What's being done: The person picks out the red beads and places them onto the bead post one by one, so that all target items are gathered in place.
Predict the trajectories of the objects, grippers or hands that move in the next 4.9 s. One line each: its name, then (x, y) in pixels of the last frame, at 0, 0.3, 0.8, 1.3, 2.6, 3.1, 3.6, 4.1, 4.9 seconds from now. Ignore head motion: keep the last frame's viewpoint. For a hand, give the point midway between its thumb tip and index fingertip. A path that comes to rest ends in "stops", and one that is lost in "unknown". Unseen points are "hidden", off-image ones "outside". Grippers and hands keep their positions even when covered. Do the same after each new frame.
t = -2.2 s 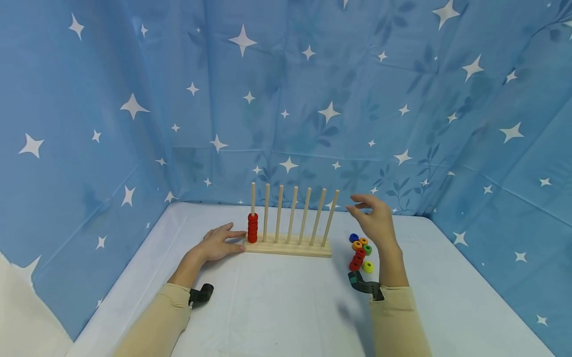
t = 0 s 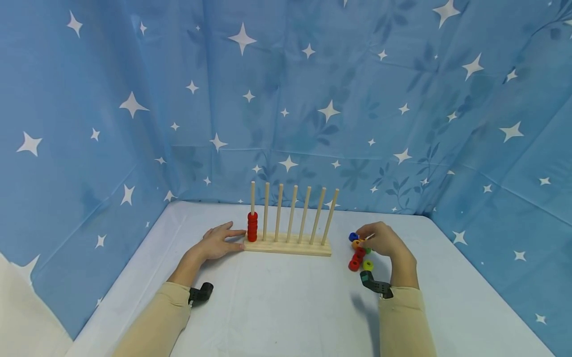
red wooden bead: (359, 253) (359, 253) (359, 253) (359, 253) (360, 249) (360, 238) (361, 228) (356, 215) (343, 203)
right hand: (364, 241) (364, 244) (365, 250) (365, 252) (366, 252) (364, 242) (362, 230) (357, 216) (345, 204)

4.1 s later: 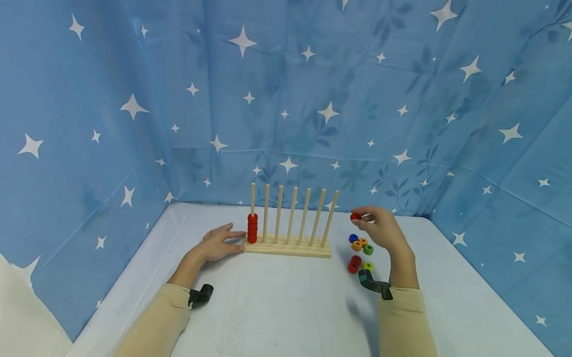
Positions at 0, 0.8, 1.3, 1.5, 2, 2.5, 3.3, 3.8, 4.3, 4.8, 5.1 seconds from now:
red wooden bead: (356, 216) (343, 204) (335, 199) (331, 198) (317, 196) (300, 194) (277, 194) (269, 187) (263, 185) (261, 186) (258, 184)
right hand: (357, 217) (345, 205) (338, 201) (334, 200) (320, 197) (302, 195) (280, 196) (271, 188) (266, 186) (262, 186) (259, 185)

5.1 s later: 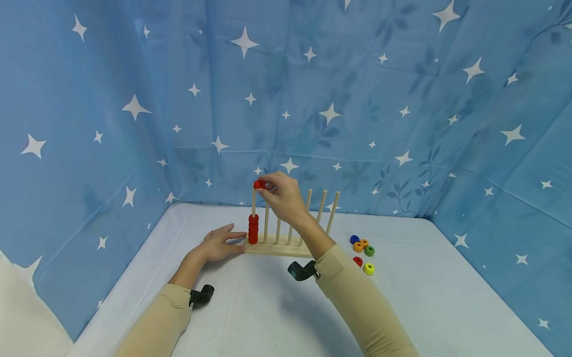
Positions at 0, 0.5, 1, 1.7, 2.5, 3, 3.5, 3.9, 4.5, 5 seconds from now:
red wooden bead: (259, 184) (255, 184) (254, 184) (254, 184) (254, 189) (254, 212) stops
right hand: (261, 186) (257, 184) (255, 184) (255, 184) (256, 189) (257, 185) (263, 186) (270, 195) (276, 205) (284, 205)

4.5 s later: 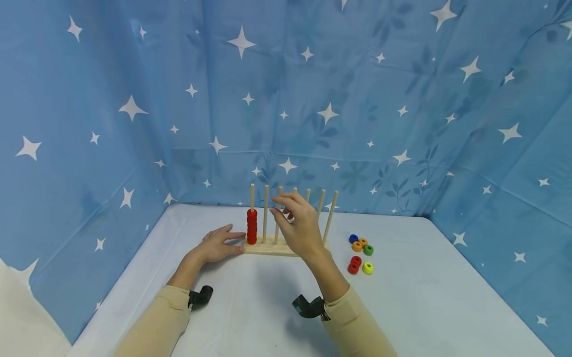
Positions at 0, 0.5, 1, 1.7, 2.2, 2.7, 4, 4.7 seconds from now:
right hand: (274, 205) (282, 205) (299, 202) (319, 201) (334, 200) (341, 206) (355, 229) (358, 243)

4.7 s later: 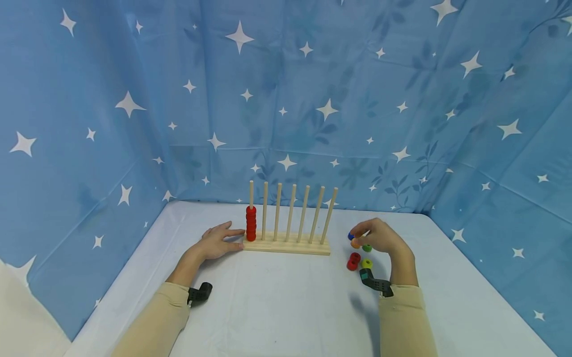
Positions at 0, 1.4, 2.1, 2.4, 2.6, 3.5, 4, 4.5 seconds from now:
red wooden bead: (355, 258) (355, 258) (355, 256) (358, 251) (358, 243) (346, 206) (341, 199) (346, 192)
right hand: (357, 240) (362, 259) (361, 258) (362, 254) (362, 247) (348, 206) (343, 199) (348, 191)

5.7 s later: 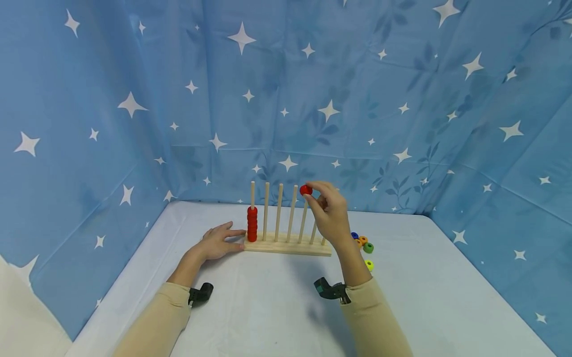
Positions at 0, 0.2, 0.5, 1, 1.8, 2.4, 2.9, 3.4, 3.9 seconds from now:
red wooden bead: (306, 190) (299, 189) (289, 188) (273, 185) (265, 181) (257, 182) stops
right hand: (309, 190) (303, 189) (292, 187) (276, 184) (267, 180) (257, 182) stops

